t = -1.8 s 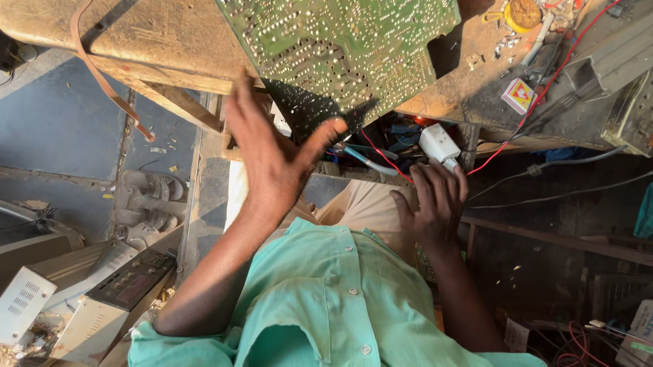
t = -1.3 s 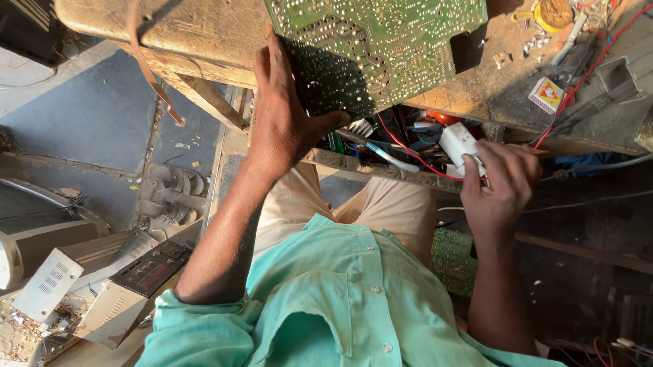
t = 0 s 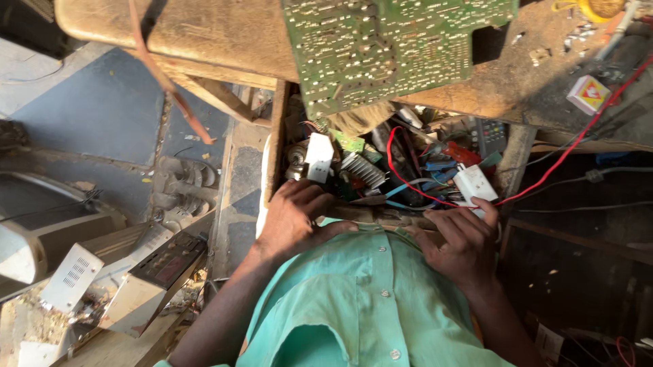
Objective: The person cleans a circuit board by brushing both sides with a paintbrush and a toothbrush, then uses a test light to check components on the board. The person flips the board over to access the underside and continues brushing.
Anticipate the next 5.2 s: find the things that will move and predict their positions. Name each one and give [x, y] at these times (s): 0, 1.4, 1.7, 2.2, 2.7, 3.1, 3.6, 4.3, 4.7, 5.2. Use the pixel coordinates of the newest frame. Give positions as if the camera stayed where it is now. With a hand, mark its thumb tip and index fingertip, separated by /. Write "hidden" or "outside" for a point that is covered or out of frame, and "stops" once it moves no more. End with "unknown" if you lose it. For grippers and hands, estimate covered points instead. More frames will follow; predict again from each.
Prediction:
tape roll ring: hidden hidden hidden hidden [305, 110] [305, 110] [382, 185] stops
finned metal heat sink: [362, 169] [385, 159] [418, 134] [426, 216] stops
left hand: [348, 227]/[331, 199] [303, 164]/[301, 140] [311, 185]/[309, 160] [336, 213]/[332, 185] [346, 219]/[334, 179] [334, 212]/[326, 176] [290, 174]/[255, 150] [293, 165]/[286, 148] [293, 165]/[288, 149] [289, 159]/[285, 157]
right hand: [416, 226]/[429, 216] [396, 178]/[381, 161] [426, 154]/[433, 130] [320, 163]/[313, 130] [395, 159]/[406, 155] [361, 137]/[350, 105] [406, 196]/[403, 185] [413, 231]/[423, 217] [414, 235]/[421, 221] [413, 236]/[428, 213]

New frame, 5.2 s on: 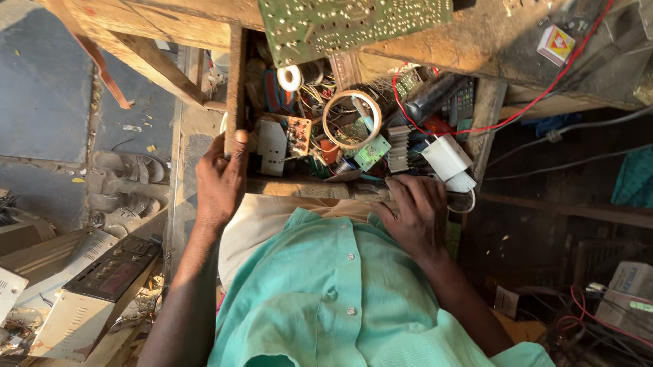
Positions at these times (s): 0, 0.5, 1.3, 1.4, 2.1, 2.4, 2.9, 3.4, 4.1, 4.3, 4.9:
large green circuit board: [352, 18] [352, 18] [352, 18] [352, 18] [352, 18] [352, 18] [352, 18] [374, 7] outside outside outside
wooden drawer: [357, 122] [347, 140] [354, 147] [359, 146] [358, 145] [348, 154] stops
yellow toothbrush: hidden hidden hidden hidden [306, 141] [295, 182] [222, 85] [264, 63] [321, 124] [354, 124] [328, 68]
wide paintbrush: [357, 67] [357, 67] [357, 67] [346, 74] [316, 107] stops
left hand: [242, 137]/[238, 138] [227, 155]/[236, 183] [242, 168]/[208, 149] [240, 169]/[208, 151] [237, 179]/[200, 157] [302, 174]/[302, 162] [256, 85]/[242, 64] [290, 76]/[277, 47] [329, 144]/[334, 118] [350, 141]/[363, 112] [303, 106]/[276, 62]
right hand: [377, 204]/[388, 180] [381, 220]/[392, 202] [333, 122]/[327, 102] [306, 96]/[294, 77] [311, 167]/[304, 153] [316, 218]/[307, 208] [420, 30]/[418, 21] [439, 59]/[440, 55] [361, 156]/[378, 123] [348, 165]/[347, 142] [342, 104]/[335, 62]

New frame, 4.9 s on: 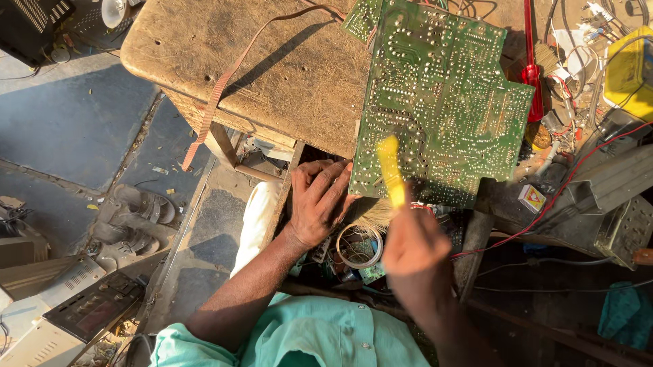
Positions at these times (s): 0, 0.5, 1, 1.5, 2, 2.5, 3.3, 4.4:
large green circuit board: [439, 104] [435, 106] [442, 105] [444, 105] [440, 106] [439, 107] [437, 113] [436, 119]
yellow toothbrush: [395, 186] [449, 161] [391, 187] [382, 194] [374, 202] [369, 215] [412, 208] [475, 191]
right hand: [399, 214]/[402, 183] [435, 196]/[436, 172] [413, 205]/[413, 182] [416, 210]/[414, 185] [413, 212]/[413, 185] [410, 224]/[410, 202] [437, 229]/[441, 210] [448, 224]/[457, 209]

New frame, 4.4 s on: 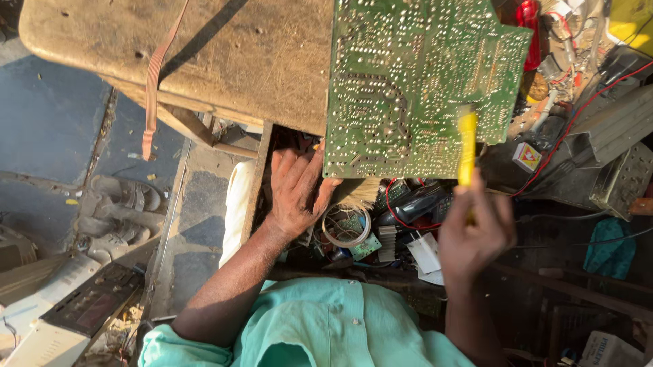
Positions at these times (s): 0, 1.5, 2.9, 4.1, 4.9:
large green circuit board: [420, 82] [421, 65] [413, 68] [408, 75] [410, 77]
yellow toothbrush: [466, 161] [362, 155] [425, 167] [411, 193] [410, 187]
left hand: [339, 179]/[325, 145] [338, 176]/[325, 142] [331, 172]/[320, 137] [332, 175]/[317, 136] [331, 174]/[314, 134]
right hand: [438, 199]/[448, 182] [398, 178]/[398, 152] [448, 188]/[455, 170] [439, 214]/[446, 200] [433, 209]/[443, 193]

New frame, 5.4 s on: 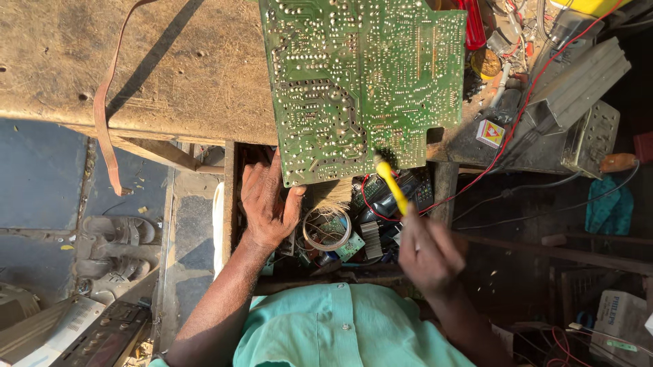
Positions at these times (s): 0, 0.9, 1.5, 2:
yellow toothbrush: [395, 191] [368, 157] [359, 145] [350, 151]
right hand: [423, 208]/[428, 193] [383, 193]/[382, 176] [369, 181]/[366, 160] [364, 183]/[362, 161]

